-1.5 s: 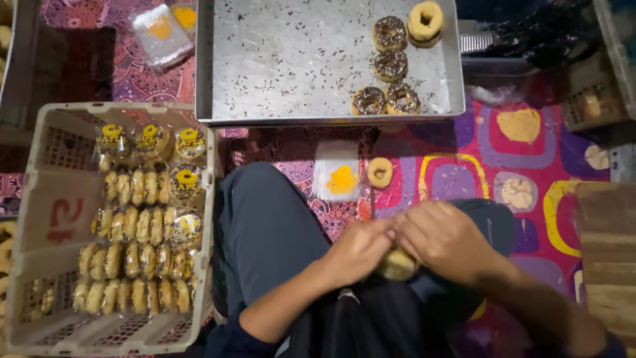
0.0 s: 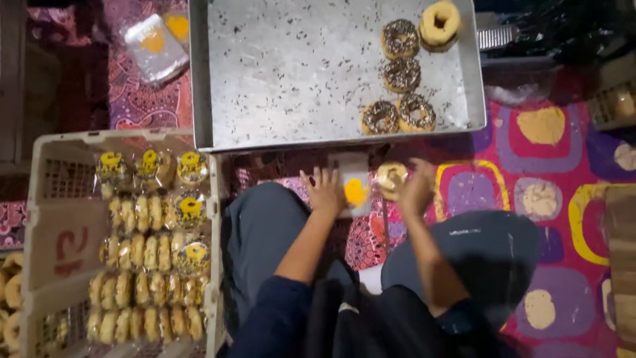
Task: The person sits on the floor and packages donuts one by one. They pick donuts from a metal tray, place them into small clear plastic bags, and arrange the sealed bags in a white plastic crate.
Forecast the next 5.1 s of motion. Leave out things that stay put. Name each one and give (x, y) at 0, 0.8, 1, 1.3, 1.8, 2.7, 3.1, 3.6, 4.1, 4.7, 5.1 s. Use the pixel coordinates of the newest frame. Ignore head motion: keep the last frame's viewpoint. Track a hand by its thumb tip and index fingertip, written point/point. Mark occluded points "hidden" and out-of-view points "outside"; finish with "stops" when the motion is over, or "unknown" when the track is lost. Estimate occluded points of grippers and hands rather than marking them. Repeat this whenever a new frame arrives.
chocolate sprinkle donut: (415, 113) (415, 113) (413, 117) (430, 113) (372, 191) (388, 305) (383, 316) (350, 312) (271, 247) (388, 177) (391, 175)
clear plastic bag with yellow logo: (351, 186) (323, 177) (319, 170) (332, 169) (344, 169) (389, 300) (382, 312) (349, 316) (270, 250) (388, 177) (391, 175)
left hand: (349, 204)/(332, 169) (301, 165)/(319, 159) (300, 160)/(322, 154) (301, 157)/(333, 146) (353, 178)/(341, 155) (376, 264)/(382, 245) (372, 290)/(378, 268) (351, 317)/(370, 299) (262, 277)/(258, 276) (347, 193)/(341, 177) (336, 210)/(322, 173)
right hand: (385, 178)/(399, 170) (380, 181)/(392, 149) (406, 133)/(439, 77) (410, 139)/(461, 80) (383, 218)/(449, 167) (396, 260)/(395, 247) (395, 272)/(392, 256) (357, 318)/(344, 290) (304, 256)/(302, 252) (397, 178)/(413, 171) (325, 176)/(326, 166)

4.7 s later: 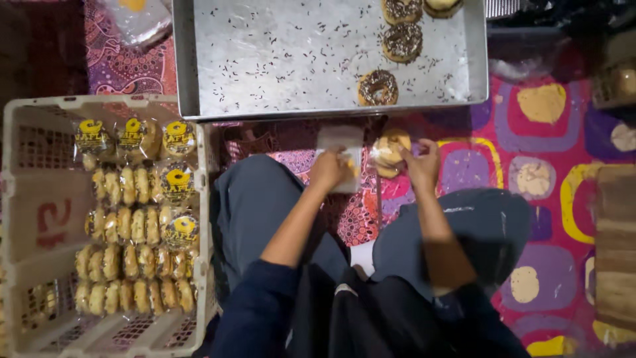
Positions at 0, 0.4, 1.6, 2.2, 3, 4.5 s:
chocolate sprinkle donut: (394, 146) (396, 144) (396, 144) (396, 144) (396, 144) (333, 267)
chocolate sprinkle donut: (378, 88) (378, 88) (370, 164) (364, 196) (390, 280) (323, 274)
clear plastic bag with yellow logo: (394, 146) (396, 144) (396, 144) (396, 144) (396, 144) (333, 267)
clear plastic bag with yellow logo: (340, 159) (345, 163) (324, 151) (371, 226) (396, 300) (313, 285)
left hand: (349, 163)/(343, 146) (337, 180)/(323, 142) (291, 130)/(314, 117) (341, 170)/(323, 152) (392, 290)/(408, 277) (311, 278)/(317, 225)
right hand: (402, 148)/(419, 140) (326, 145)/(327, 134) (376, 176)/(433, 96) (379, 199)/(373, 186) (384, 291)/(372, 266) (342, 254)/(318, 251)

